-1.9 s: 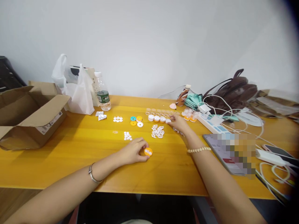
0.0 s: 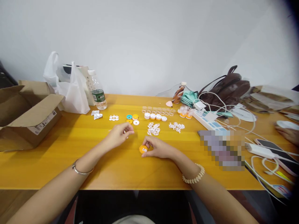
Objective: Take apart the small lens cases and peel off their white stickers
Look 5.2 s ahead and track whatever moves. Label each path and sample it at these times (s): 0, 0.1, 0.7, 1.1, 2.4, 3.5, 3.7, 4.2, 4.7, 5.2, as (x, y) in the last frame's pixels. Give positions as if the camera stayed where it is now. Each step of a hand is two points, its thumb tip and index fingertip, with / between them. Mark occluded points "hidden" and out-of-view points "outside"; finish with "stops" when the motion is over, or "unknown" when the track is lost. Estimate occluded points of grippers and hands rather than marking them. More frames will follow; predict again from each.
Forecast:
small white plastic piece: (145, 150) (145, 150) (145, 150) (145, 150) (143, 148) (124, 133) (126, 132) hidden hidden hidden
left hand: (132, 132)/(132, 133) (126, 130)/(125, 131) (126, 132)/(128, 134) (143, 151)/(146, 151) (145, 151)/(144, 150) (124, 134)/(123, 136) (127, 133)/(127, 131) (142, 149)/(141, 148) (142, 149)/(141, 149) (143, 151)/(140, 151)

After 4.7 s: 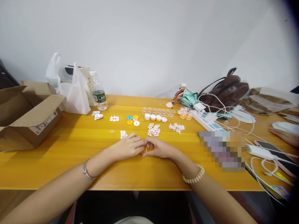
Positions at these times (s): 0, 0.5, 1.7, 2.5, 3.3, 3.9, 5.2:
orange lens case disc: (144, 150) (146, 149) (143, 149) (143, 149) (145, 147) (130, 123) (130, 121)
left hand: (142, 149)/(142, 149) (144, 151)/(141, 151) (138, 141)/(137, 142) (113, 130)/(112, 131) (139, 147)/(142, 144) (128, 125)/(128, 126) (145, 150)/(146, 144)
right hand: (143, 156)/(147, 148) (143, 156)/(147, 149) (143, 156)/(144, 148) (144, 156)/(144, 147) (145, 152)/(144, 145) (144, 151)/(144, 140) (188, 114)/(194, 110)

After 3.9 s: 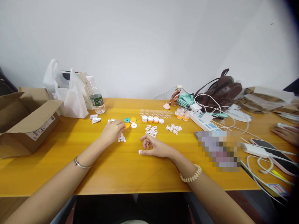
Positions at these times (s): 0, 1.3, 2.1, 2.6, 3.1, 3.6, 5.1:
white round base with peg: (140, 152) (140, 152) (141, 147) (105, 121) (106, 121) hidden (106, 121)
orange lens case: (185, 118) (187, 114) (185, 114) (173, 114) (138, 149) (138, 153) (139, 151)
clear plastic lid: hidden hidden hidden (175, 111) (139, 145) (139, 148) (139, 149)
left hand: (125, 127)/(125, 129) (142, 152)/(143, 145) (141, 147)/(142, 148) (103, 120)/(105, 119) (105, 121)/(105, 118) (115, 121)/(117, 119) (140, 158)/(139, 151)
right hand: (141, 153)/(141, 142) (185, 115)/(190, 110) (185, 116)/(185, 112) (173, 112)/(176, 107) (139, 151)/(136, 146) (138, 157)/(136, 146) (137, 153)/(137, 148)

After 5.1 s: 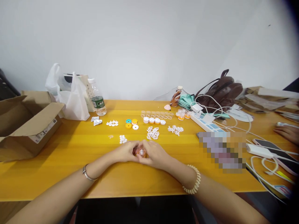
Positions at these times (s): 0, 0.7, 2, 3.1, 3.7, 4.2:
left hand: (142, 160)/(141, 153) (141, 160)/(143, 151) (140, 165)/(138, 152) (143, 152)/(140, 148) (143, 159)/(141, 148) (140, 157)/(143, 147)
right hand: (139, 155)/(140, 150) (140, 154)/(139, 146) (140, 166)/(139, 150) (139, 159)/(143, 153) (138, 160)/(142, 153) (137, 161)/(138, 151)

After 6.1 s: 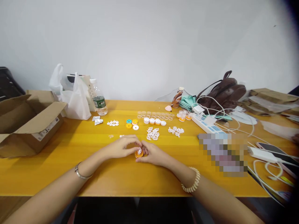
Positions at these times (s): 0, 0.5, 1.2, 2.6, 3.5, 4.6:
small white plastic piece: (140, 151) (139, 150) (136, 139) (139, 143) (139, 142) (137, 141)
left hand: (139, 149)/(143, 149) (140, 152)/(142, 151) (139, 142)/(137, 140) (138, 142)/(140, 144) (138, 140)/(139, 144) (139, 140)/(138, 144)
right hand: (136, 161)/(140, 151) (136, 160)/(142, 153) (136, 160)/(138, 150) (141, 144)/(141, 145) (141, 142)/(138, 142) (140, 141)/(140, 139)

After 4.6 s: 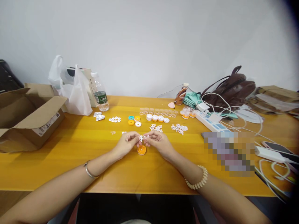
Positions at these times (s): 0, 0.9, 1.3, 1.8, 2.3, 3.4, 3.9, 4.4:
white sticker: (146, 137) (156, 128) hidden hidden hidden hidden hidden hidden
right hand: (144, 138)/(144, 136) (157, 128)/(159, 129) (155, 127)/(154, 127) (145, 140)/(146, 138) (145, 140)/(147, 138) (146, 135)/(148, 138) (144, 138)/(146, 142) (147, 137)/(149, 142)

